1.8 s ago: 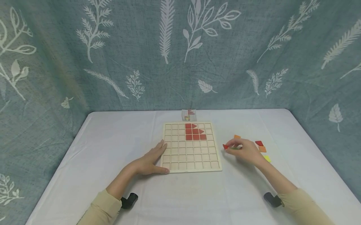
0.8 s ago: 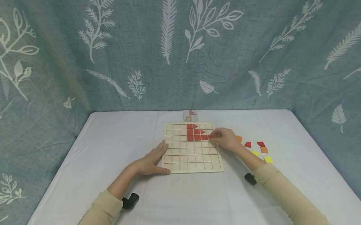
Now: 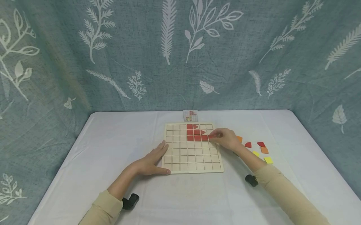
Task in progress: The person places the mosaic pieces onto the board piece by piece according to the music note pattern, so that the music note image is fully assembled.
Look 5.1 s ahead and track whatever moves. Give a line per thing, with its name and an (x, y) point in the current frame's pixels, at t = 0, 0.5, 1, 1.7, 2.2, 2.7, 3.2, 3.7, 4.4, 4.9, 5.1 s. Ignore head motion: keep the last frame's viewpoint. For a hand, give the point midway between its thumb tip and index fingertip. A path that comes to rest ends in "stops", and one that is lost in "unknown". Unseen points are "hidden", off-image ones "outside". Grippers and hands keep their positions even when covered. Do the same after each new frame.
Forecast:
orange square tile: (240, 139) (240, 139) (240, 139) (239, 139) (231, 139) (207, 142) (192, 145) stops
right hand: (202, 137) (219, 135) (237, 138) (232, 139) (224, 140) (200, 142) (186, 144) (185, 144) (209, 139) (230, 150) (228, 151)

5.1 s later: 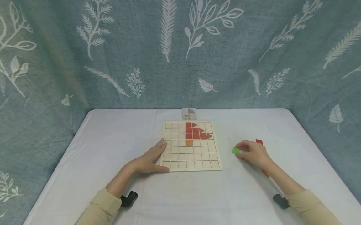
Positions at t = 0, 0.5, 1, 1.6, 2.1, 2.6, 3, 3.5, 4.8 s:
light green square tile: (236, 151) (221, 147) (199, 150) (190, 150) stops
right hand: (227, 149) (214, 147) (192, 150) (183, 149) (184, 148) (203, 148) (230, 147) (237, 150) (254, 151)

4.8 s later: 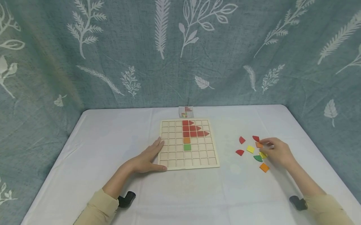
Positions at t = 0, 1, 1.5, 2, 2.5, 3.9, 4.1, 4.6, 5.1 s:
orange square tile: (265, 167) (265, 167) (264, 159) (261, 161) (236, 157) (189, 152) stops
right hand: (251, 145) (250, 142) (254, 159) (252, 161) (230, 156) (184, 152) (184, 152) (197, 148) (230, 139)

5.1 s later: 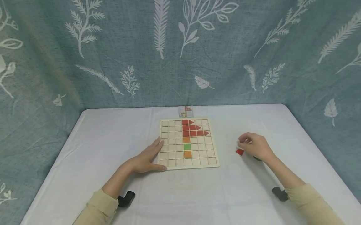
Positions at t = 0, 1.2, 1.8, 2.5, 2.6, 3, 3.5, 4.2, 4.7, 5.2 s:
red quarter-circle tile: (242, 140) (239, 141) (238, 141) (209, 147) (202, 151) (191, 161) (189, 161) stops
right hand: (229, 141) (230, 140) (227, 142) (198, 148) (193, 152) (181, 161) (181, 160) (189, 155) (223, 150) (243, 147)

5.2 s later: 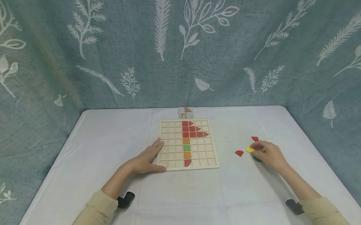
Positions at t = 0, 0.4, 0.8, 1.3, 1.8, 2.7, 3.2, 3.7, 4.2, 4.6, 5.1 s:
yellow square tile: (250, 149) (245, 148) (224, 149) (194, 153) (179, 155) stops
yellow square tile: (263, 155) (263, 155) (263, 155) (263, 155) (263, 155) (263, 155) (263, 155) (263, 154) (249, 151) (219, 154) (183, 163)
right hand: (242, 149) (237, 148) (216, 149) (187, 153) (174, 156) (196, 150) (242, 150) (253, 154) (240, 150) (212, 153) (179, 164)

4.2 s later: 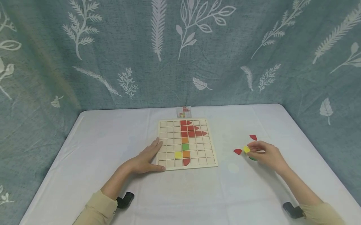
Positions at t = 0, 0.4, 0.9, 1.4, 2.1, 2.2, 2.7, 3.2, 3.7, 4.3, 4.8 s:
yellow square tile: (246, 150) (217, 153) (182, 163) (178, 163) stops
pale orange square tile: (254, 146) (254, 146) (254, 146) (254, 146) (254, 146) (254, 146) (254, 146) (254, 146) (243, 144) (203, 149) (176, 156)
right hand: (238, 149) (210, 153) (177, 163) (172, 164) (193, 156) (197, 155) (231, 145) (246, 146) (236, 143) (196, 148) (170, 156)

